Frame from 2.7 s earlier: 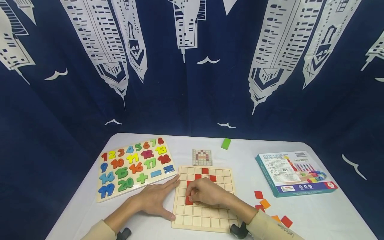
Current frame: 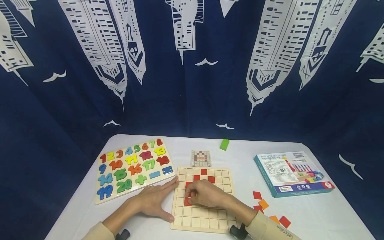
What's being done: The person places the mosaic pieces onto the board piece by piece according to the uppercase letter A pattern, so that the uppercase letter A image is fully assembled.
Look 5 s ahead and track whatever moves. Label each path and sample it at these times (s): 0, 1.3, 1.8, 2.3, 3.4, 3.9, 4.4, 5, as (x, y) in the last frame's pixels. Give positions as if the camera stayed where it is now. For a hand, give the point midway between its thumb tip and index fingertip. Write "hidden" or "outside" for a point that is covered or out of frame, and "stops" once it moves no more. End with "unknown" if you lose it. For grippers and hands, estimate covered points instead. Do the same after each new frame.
red square mosaic tile: (257, 195) (257, 195) (257, 195) (257, 195) (255, 190) (253, 189) (254, 188) (249, 188)
right hand: (192, 200) (226, 189) (238, 188) (246, 188) (255, 194) (253, 193) (253, 194) (250, 194)

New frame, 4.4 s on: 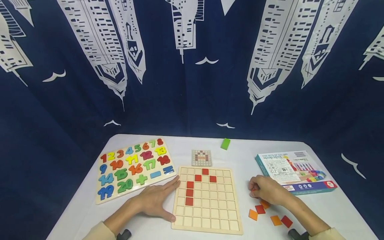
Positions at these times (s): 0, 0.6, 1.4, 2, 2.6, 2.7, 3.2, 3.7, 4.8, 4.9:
red square mosaic tile: (255, 188) (251, 188) (232, 186) (217, 184) (220, 186) stops
right hand: (254, 194) (251, 193) (234, 186) (218, 183) (222, 184) (222, 184) (222, 185) (223, 185) (239, 185) (243, 187)

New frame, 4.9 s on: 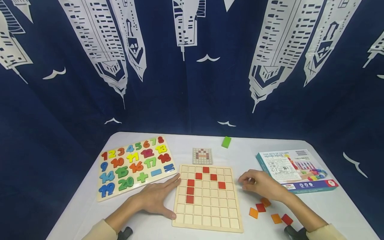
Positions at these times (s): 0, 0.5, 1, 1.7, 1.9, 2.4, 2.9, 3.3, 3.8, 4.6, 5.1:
red square mosaic tile: (261, 207) (261, 207) (258, 205) (255, 198) (254, 197) (249, 195) (237, 193) (226, 191) (223, 193) stops
right hand: (244, 186) (259, 205) (261, 208) (257, 202) (255, 201) (250, 196) (237, 191) (228, 190) (226, 192) stops

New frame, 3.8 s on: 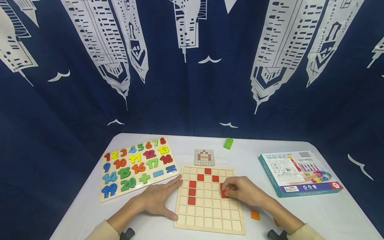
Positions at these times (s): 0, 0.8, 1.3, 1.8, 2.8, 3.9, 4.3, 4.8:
right hand: (228, 193) (228, 194) (227, 194) (227, 194) (260, 203) (294, 222) (292, 223) (290, 220)

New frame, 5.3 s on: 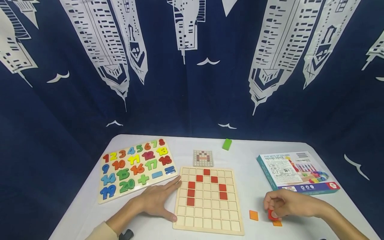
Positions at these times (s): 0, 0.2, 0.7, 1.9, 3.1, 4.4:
red square mosaic tile: (273, 215) (259, 208) (231, 202) (224, 204) stops
right hand: (275, 213) (261, 206) (233, 200) (227, 203) (253, 211) (251, 211)

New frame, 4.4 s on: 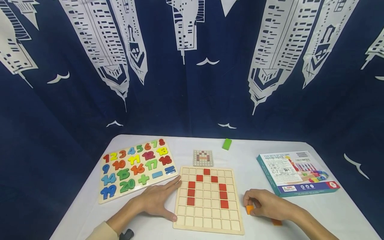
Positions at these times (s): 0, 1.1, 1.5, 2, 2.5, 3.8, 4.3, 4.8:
orange square mosaic tile: (250, 209) (229, 204) (211, 197) (200, 192) stops
right hand: (251, 211) (230, 202) (215, 195) (204, 190) (203, 192) (223, 188) (250, 190) (266, 203)

